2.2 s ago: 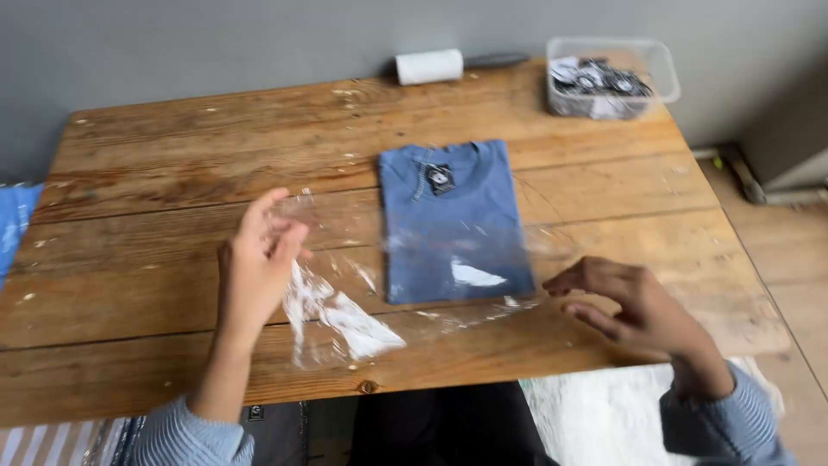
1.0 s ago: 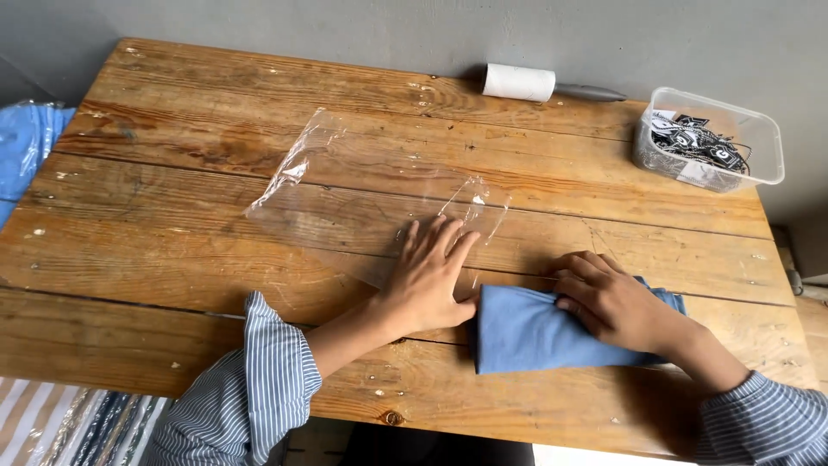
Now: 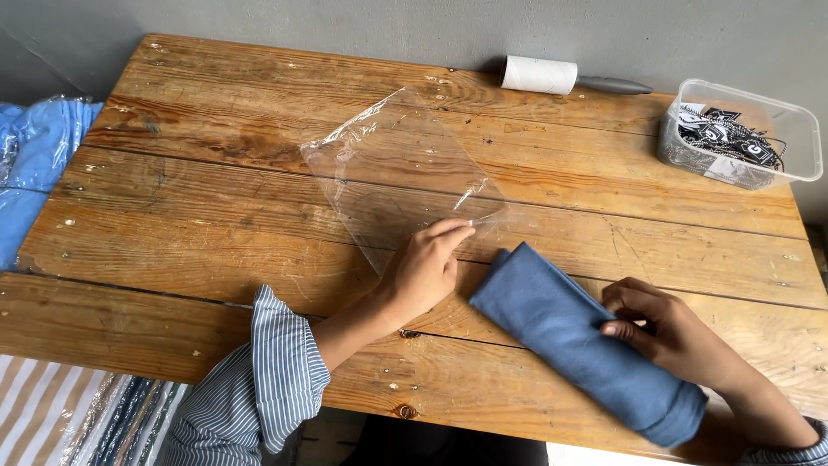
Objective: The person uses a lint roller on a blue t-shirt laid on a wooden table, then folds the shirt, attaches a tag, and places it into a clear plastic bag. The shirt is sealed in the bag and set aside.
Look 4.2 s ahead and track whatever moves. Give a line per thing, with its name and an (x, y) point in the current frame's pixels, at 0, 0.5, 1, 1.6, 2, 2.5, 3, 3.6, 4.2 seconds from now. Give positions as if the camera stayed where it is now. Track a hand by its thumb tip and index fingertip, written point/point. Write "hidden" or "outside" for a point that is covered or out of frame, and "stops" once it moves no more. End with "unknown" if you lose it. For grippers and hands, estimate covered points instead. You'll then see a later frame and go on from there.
folded blue t-shirt: (589, 343) (569, 311) (514, 275) (490, 261) (491, 208) (495, 211) (503, 230) (492, 220) (480, 203)
clear plastic bag: (401, 188) (404, 187) (438, 195) (432, 208) (449, 189) (506, 219) (501, 229) (485, 217) (493, 220)
left hand: (446, 255)/(474, 228) (451, 269)/(471, 202) (470, 302)/(518, 242) (487, 315)/(538, 254) (521, 344)/(591, 289) (575, 378)/(640, 331) (517, 402)/(534, 338) (531, 398)/(536, 330) (480, 364)/(485, 313)
right hand: (602, 333)/(600, 325) (584, 296)/(574, 290) (533, 259)/(524, 250) (517, 339)/(518, 315) (526, 324)/(535, 288) (528, 309)/(528, 277) (557, 262)/(558, 233) (500, 290)/(485, 242) (552, 308)/(546, 249)

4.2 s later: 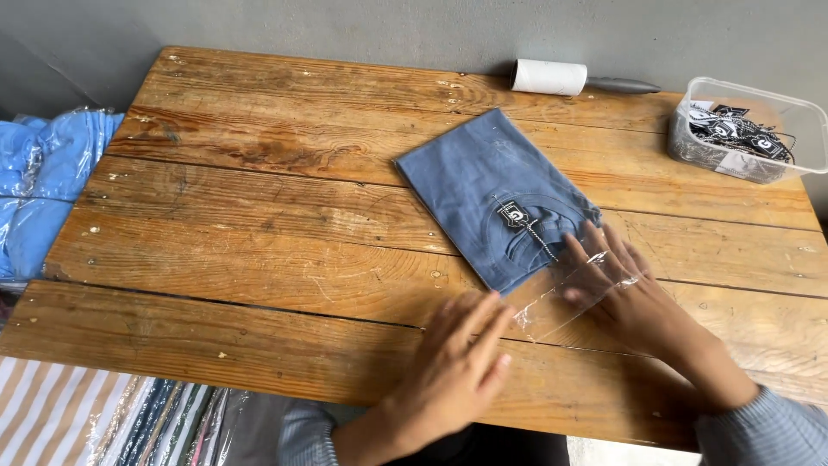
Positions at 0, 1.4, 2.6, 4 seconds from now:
folded blue t-shirt: (498, 201) (599, 278) (526, 304) (525, 309)
clear plastic bag: (511, 217) (604, 250) (528, 289) (527, 287)
left hand: (508, 356)/(511, 306) (498, 206)/(535, 152) (465, 157)/(467, 157) (464, 154)/(465, 155)
right hand: (573, 302)/(566, 243) (749, 161)/(721, 165) (597, 172)/(597, 170) (527, 159)/(532, 159)

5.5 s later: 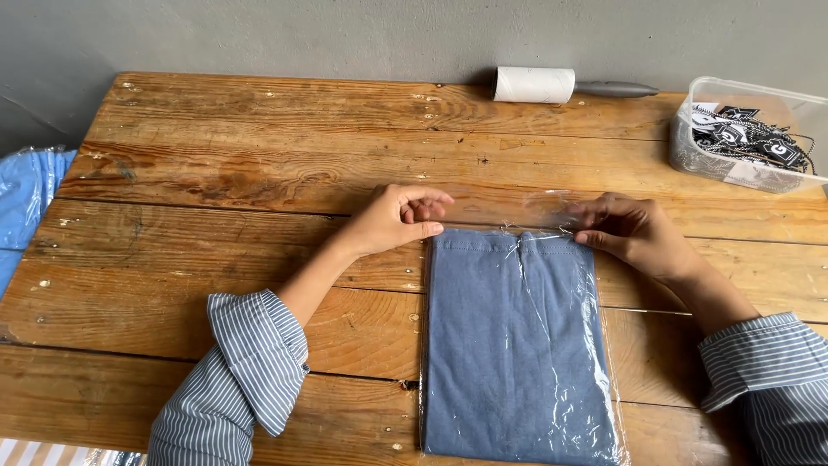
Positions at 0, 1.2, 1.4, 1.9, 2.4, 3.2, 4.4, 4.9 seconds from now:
folded blue t-shirt: (517, 344) (517, 344) (517, 344) (517, 344) (517, 344) (599, 299) (517, 314) (517, 314)
clear plastic bag: (517, 334) (514, 339) (516, 338) (518, 347) (522, 365) (609, 312) (517, 314) (517, 314)
left hand: (441, 228)/(452, 205) (442, 266)/(451, 267) (439, 269)/(450, 273) (389, 271)/(450, 277) (503, 285)/(509, 232) (467, 203)/(504, 183) (513, 330)/(486, 240) (487, 419)/(462, 335)
right hand: (579, 239)/(567, 212) (608, 298)/(582, 282) (607, 302)/(581, 287) (630, 325)/(589, 302) (580, 318)/(551, 272) outside (523, 301)/(513, 240) (606, 392)/(596, 354)

